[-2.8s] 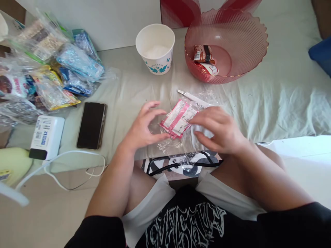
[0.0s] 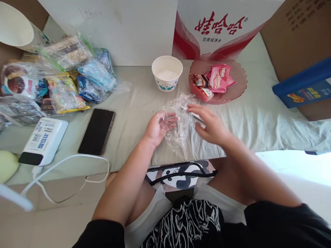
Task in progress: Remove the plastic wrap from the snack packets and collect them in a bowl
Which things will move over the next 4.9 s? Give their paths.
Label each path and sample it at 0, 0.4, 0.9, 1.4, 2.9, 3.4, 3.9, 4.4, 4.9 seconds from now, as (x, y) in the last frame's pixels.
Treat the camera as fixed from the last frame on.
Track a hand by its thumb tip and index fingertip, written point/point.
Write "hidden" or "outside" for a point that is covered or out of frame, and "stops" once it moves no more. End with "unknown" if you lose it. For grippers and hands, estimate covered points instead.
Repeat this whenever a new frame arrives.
clear plastic wrap: (177, 124) (176, 126) (174, 133) (167, 134) (192, 129) (188, 127) (190, 124) (186, 125) (186, 133)
left hand: (165, 111)/(168, 116) (164, 110)/(168, 117) (165, 121)/(157, 110) (147, 110)/(142, 106) (170, 127)/(165, 113) (159, 108)/(154, 108) (152, 108)/(146, 110) (154, 114)/(151, 109) (161, 125)/(160, 108)
right hand: (201, 122)/(186, 110) (190, 128)/(186, 128) (190, 133)/(193, 138) (195, 142)/(198, 141) (223, 107)/(224, 115) (213, 116)/(216, 114) (226, 107)/(226, 107) (215, 115)/(221, 112) (237, 104)/(231, 105)

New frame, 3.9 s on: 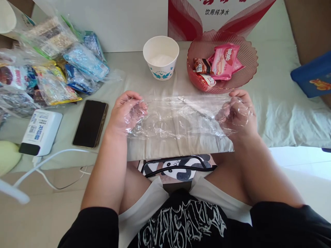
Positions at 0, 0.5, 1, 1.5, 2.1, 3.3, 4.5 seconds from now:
clear plastic wrap: (184, 117) (180, 118) (180, 127) (180, 122) (187, 95) (186, 131) (180, 109)
left hand: (142, 98)/(136, 101) (144, 106)/(142, 100) (151, 118)/(152, 99) (140, 88)/(151, 84) (180, 120)/(177, 119) (171, 113)/(167, 114) (176, 117)/(174, 113)
right hand: (226, 97)/(227, 97) (213, 106)/(221, 103) (240, 93)/(233, 95) (185, 125)/(186, 98) (189, 112)/(194, 103) (196, 114)/(198, 116) (189, 113)/(191, 115)

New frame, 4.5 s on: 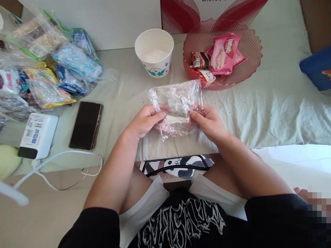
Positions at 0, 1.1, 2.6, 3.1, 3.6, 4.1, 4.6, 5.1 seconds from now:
clear plastic wrap: (176, 108) (192, 99) hidden hidden hidden hidden (155, 54) (155, 54)
light blue snack packets: (79, 61) (79, 61) (79, 61) (78, 59) (82, 62) (152, 107) (164, 103) (177, 110)
clear plastic wrap: (81, 63) (81, 63) (81, 63) (81, 63) (88, 69) (153, 115) (168, 117) (178, 112)
left hand: (171, 118)/(170, 113) (182, 119)/(177, 102) (146, 104)/(145, 104) (151, 113)/(147, 116) (148, 116)/(140, 120) (136, 97)/(152, 106) (160, 95)/(163, 102) (182, 113)/(177, 106)
right hand: (185, 113)/(188, 115) (189, 115)/(195, 117) (138, 52)/(144, 47) (90, 75)/(93, 69) (89, 79)/(89, 71) (150, 118)/(160, 107) (178, 122)/(177, 106) (179, 119)/(180, 120)

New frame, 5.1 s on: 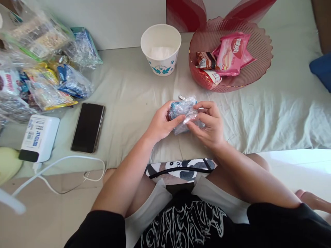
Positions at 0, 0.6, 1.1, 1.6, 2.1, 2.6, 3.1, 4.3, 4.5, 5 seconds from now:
light blue snack packets: (183, 112) (185, 120) (164, 101) (176, 108) (158, 98) (174, 115) (176, 122) stops
clear plastic wrap: (184, 115) (185, 119) (165, 101) (176, 108) (159, 98) (181, 120) (184, 115) (161, 119) (162, 120) (166, 122)
white craft knife: (184, 99) (184, 99) (200, 106) (184, 112) (197, 108) (204, 108) stops
left hand: (189, 116)/(183, 108) (189, 115)/(181, 118) (160, 96)/(150, 96) (177, 104)/(164, 105) (148, 95)/(142, 99) (177, 118)/(167, 105) (144, 102)/(137, 94) (128, 92)/(136, 105) (134, 92)/(141, 105) (146, 92)/(147, 107)
right hand: (186, 122)/(186, 123) (191, 112)/(188, 108) (200, 110)/(200, 109) (185, 118)/(182, 119) (198, 112)/(198, 112) (206, 124)/(193, 124) (228, 111)/(219, 109) (195, 129)/(187, 124) (192, 124)/(183, 124) (193, 125)/(191, 127)

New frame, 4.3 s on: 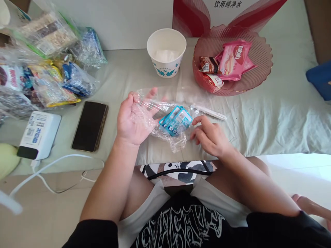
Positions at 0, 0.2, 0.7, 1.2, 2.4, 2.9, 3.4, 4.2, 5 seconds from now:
light blue snack packets: (176, 121) (176, 121) (176, 121) (176, 121) (182, 135) (177, 136) (276, 75) (239, 84) (239, 84)
clear plastic wrap: (164, 120) (166, 121) (170, 122) (167, 121) (164, 124) (163, 126) (174, 127) (177, 130) (189, 130)
left hand: (134, 92)/(142, 105) (140, 92)/(146, 105) (152, 93)/(152, 107) (152, 92)/(155, 107) (139, 87)/(141, 100) (130, 87)/(134, 98) (133, 88)/(135, 97) (147, 91)/(146, 102) (161, 106)/(151, 107)
right hand: (197, 130)/(190, 126) (194, 125)/(186, 125) (196, 126)/(194, 128) (186, 137)/(174, 139) (189, 135)/(182, 128) (187, 141)/(178, 136) (254, 90)/(262, 85) (211, 119)/(213, 94) (209, 113)/(203, 121)

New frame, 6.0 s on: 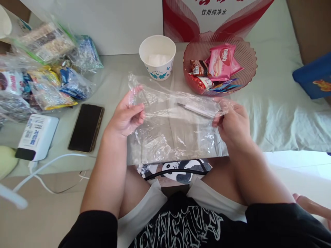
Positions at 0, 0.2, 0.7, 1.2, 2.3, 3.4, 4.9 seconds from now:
clear plastic wrap: (175, 122) (167, 118) (171, 125) (179, 121) (173, 139) (173, 98) (180, 117)
left hand: (145, 104)/(142, 88) (126, 92)/(114, 78) (134, 98)/(128, 91) (135, 94)/(137, 98) (155, 116)/(157, 105) (160, 110)/(144, 89) (169, 120)/(164, 119)
right hand: (217, 96)/(213, 101) (220, 96)/(221, 99) (210, 109)/(213, 100) (232, 105)/(228, 109) (219, 110)/(205, 104) (195, 112)/(193, 114) (192, 119)/(190, 119)

